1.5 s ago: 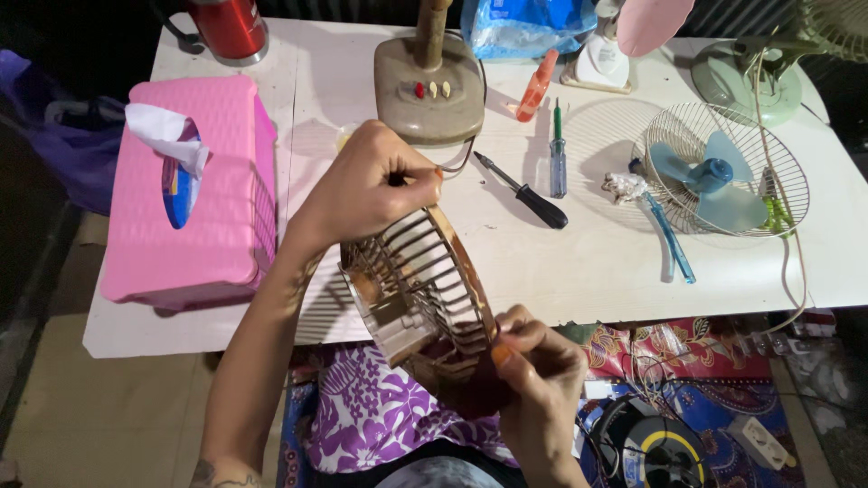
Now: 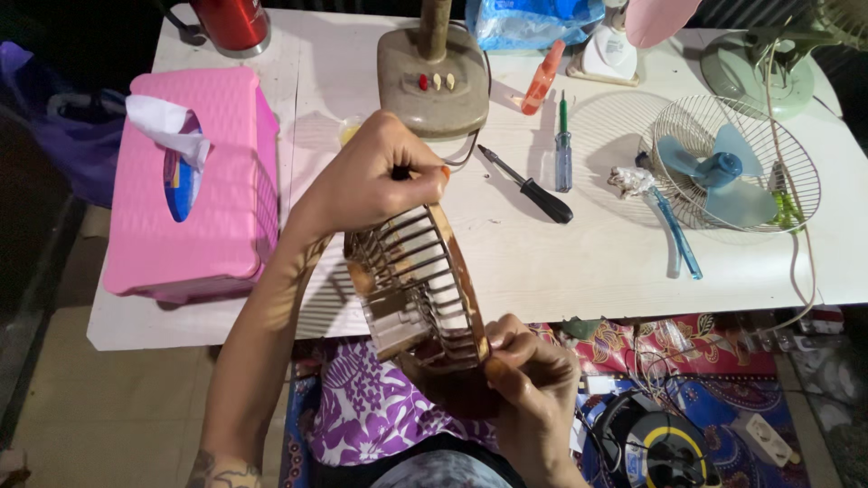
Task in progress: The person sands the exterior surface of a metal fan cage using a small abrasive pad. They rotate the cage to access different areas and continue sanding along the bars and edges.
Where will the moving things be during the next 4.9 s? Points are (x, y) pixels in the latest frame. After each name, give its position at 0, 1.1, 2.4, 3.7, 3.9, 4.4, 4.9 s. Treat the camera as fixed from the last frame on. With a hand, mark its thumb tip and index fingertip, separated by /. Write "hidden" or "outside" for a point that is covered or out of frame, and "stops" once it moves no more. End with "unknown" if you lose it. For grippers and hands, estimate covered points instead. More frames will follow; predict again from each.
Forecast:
brown rusty fan cage: (414, 281) (412, 276) (414, 283) (419, 292) (424, 298) stops
dark red sandpaper piece: (468, 390) (457, 393) (458, 393) (468, 394) (478, 394) (478, 396) (498, 382)
left hand: (434, 179)/(409, 189) (447, 198)/(421, 203) (456, 225)/(431, 231) (465, 242)/(452, 243) (473, 256)/(461, 252) (474, 260)/(470, 257) (490, 278)/(472, 281)
right hand: (495, 371)/(503, 375) (486, 379)/(494, 385) (482, 372)/(491, 379) (496, 372)/(506, 374) (498, 351)/(504, 354) (503, 368)/(518, 377) (518, 336)/(525, 340)

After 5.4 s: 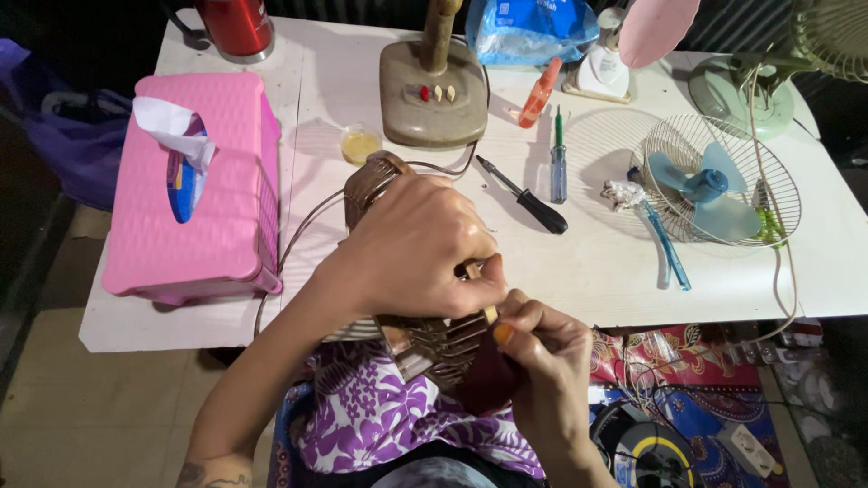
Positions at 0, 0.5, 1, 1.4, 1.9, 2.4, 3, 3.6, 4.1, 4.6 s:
brown rusty fan cage: (418, 291) (410, 288) (403, 290) (401, 289) (398, 283) (400, 283) (397, 277) (401, 279) (410, 278) (408, 280)
dark red sandpaper piece: (488, 373) (483, 369) (475, 372) (474, 366) (471, 359) (472, 355) (464, 371) (468, 362) (471, 366) (471, 369)
left hand: (487, 288)/(476, 282) (474, 281)/(468, 277) (459, 271)/(446, 270) (456, 266)/(437, 265) (446, 252)/(433, 249) (440, 237)/(430, 234) (420, 214)/(412, 217) (429, 212)/(419, 215) (432, 209)/(425, 209) (439, 217)/(430, 219)
right hand: (506, 341)/(512, 348) (498, 337)/(502, 343) (483, 338)/(490, 343) (480, 326)/(483, 328) (475, 319)/(479, 322) (479, 327)/(482, 331) (481, 364)/(485, 361) (480, 344)/(485, 341) (486, 358)/(491, 353) (486, 346)/(490, 341)

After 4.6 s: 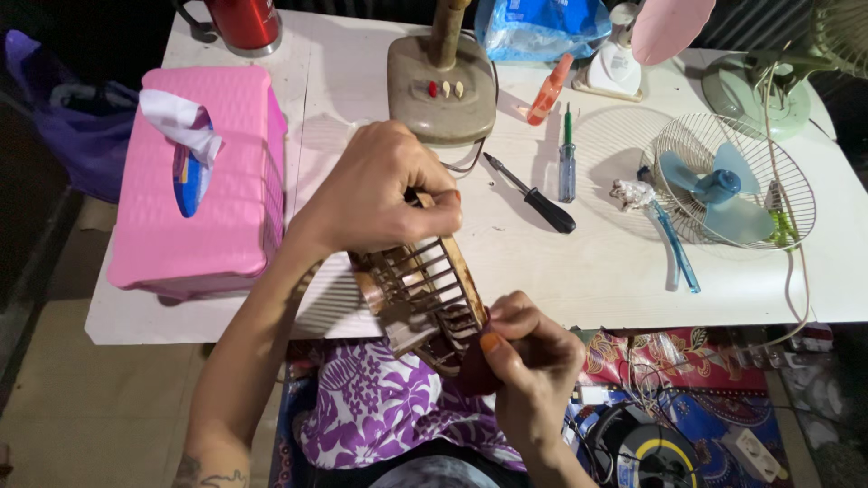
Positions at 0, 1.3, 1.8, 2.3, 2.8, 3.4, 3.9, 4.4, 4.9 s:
brown rusty fan cage: (414, 275) (422, 276) (418, 285) (409, 284) (415, 290) (426, 297) (428, 286) (424, 289) (423, 297)
dark red sandpaper piece: (476, 366) (475, 377) (470, 379) (458, 379) (459, 390) (469, 394) (473, 384) (473, 389) (475, 393)
left hand: (446, 211)/(436, 213) (461, 223)/(463, 223) (461, 237)/(453, 239) (453, 250)/(446, 247) (465, 257)/(460, 258) (479, 268)/(476, 266) (476, 269)/(471, 267) (474, 278)/(471, 273) (473, 289)/(463, 283)
right hand: (491, 344)/(496, 339) (497, 364)/(502, 362) (489, 347)/(494, 349) (477, 346)/(483, 359) (481, 359)/(489, 375) (490, 367)/(495, 374) stops

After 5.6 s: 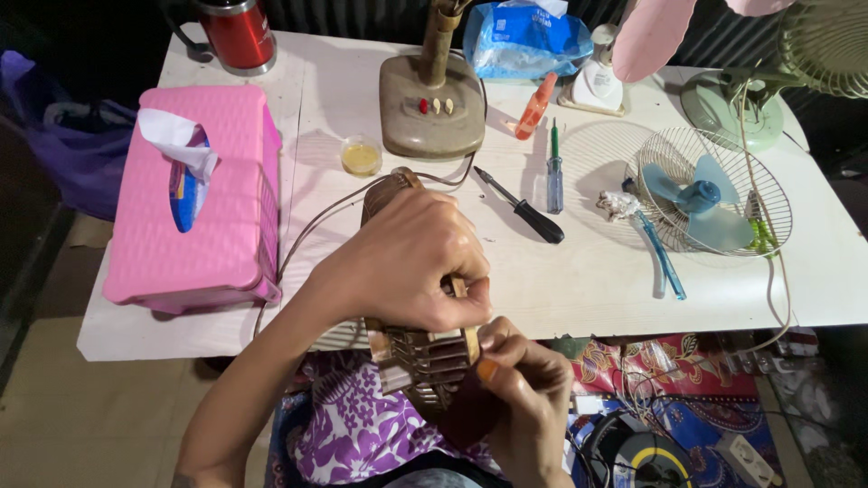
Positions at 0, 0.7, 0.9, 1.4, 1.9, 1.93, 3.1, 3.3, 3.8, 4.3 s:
brown rusty fan cage: (419, 310) (423, 309) (420, 301) (424, 305) (418, 292) (419, 290) (425, 277) stops
dark red sandpaper piece: (472, 405) (476, 397) (472, 396) (483, 382) (460, 399) (458, 397) (463, 382) (466, 383) (473, 377) (469, 383)
left hand: (470, 305)/(462, 297) (477, 306)/(470, 299) (471, 288)/(463, 284) (482, 293)/(477, 284) (461, 251)/(458, 249) (462, 248)/(458, 247) (469, 210)/(445, 210) (470, 211)/(450, 211) (474, 202)/(466, 207) (472, 205)/(455, 206)
right hand: (489, 368)/(493, 373) (492, 356)/(497, 371) (494, 368)/(492, 376) (494, 326)/(496, 344) (480, 379)/(487, 391) (480, 379)/(487, 389) (489, 359)/(500, 349) (496, 348)/(501, 339) (501, 345)/(497, 338) (501, 340)/(499, 337)

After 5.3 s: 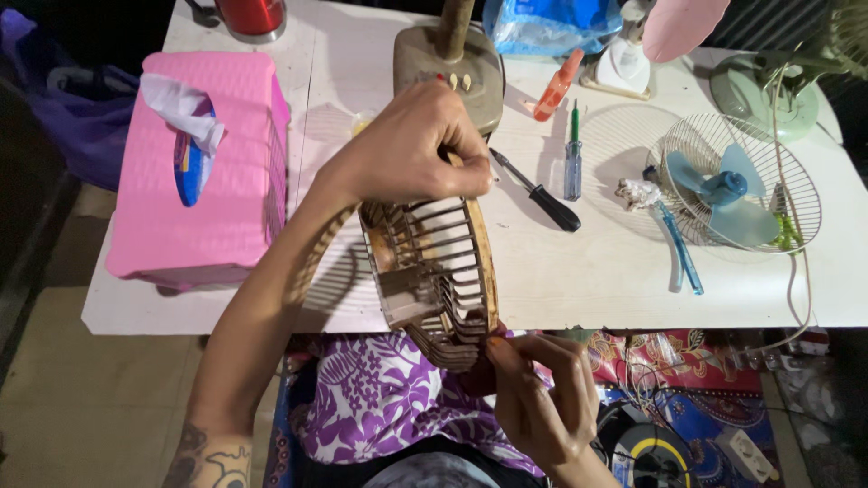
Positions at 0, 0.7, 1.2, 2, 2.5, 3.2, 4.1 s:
left hand: (477, 177)/(450, 179) (474, 189)/(449, 189) (473, 185)/(444, 189) (468, 186)/(437, 188) (476, 190)/(445, 194) (481, 198)/(458, 203) (483, 196)/(467, 200)
right hand: (512, 343)/(498, 332) (507, 332)/(500, 324) (505, 335)/(499, 328) (501, 342)/(503, 340) (502, 352)/(506, 351) (512, 333)/(512, 328) (500, 351)/(504, 353)

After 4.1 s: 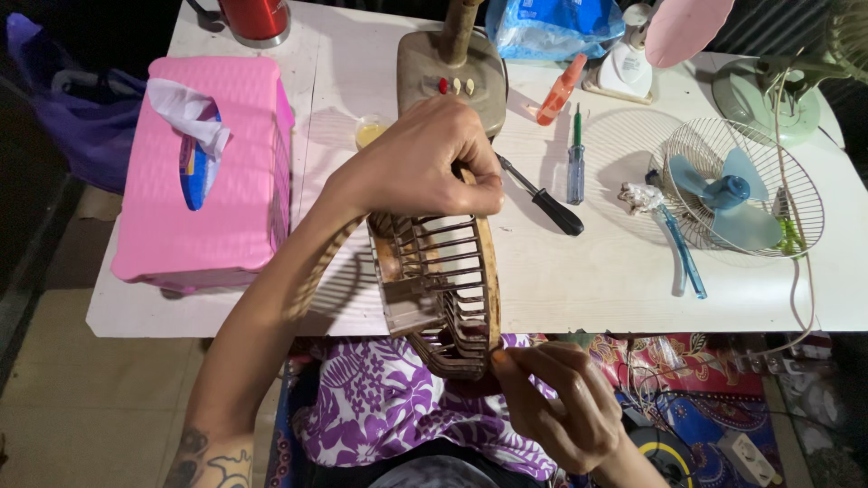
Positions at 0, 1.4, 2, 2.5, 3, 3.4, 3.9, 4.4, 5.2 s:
dark red sandpaper piece: (479, 382) (478, 382) (482, 378) (484, 381) (485, 379) (479, 377) (488, 370) (490, 368) (471, 316)
left hand: (485, 196)/(470, 200) (482, 202)/(462, 204) (490, 216)/(481, 214) (492, 217)/(485, 213) (492, 213)/(488, 212) (487, 215)/(483, 212) (488, 219)/(479, 217) (489, 226)/(487, 225) (489, 231)/(490, 228)
right hand: (502, 351)/(506, 353) (516, 346)/(504, 343) (521, 337)/(505, 328) (522, 336)/(505, 324) (517, 333)/(505, 323) (505, 332)/(500, 327) (505, 319)/(506, 320) (506, 315)/(507, 313) (504, 301)/(501, 312)

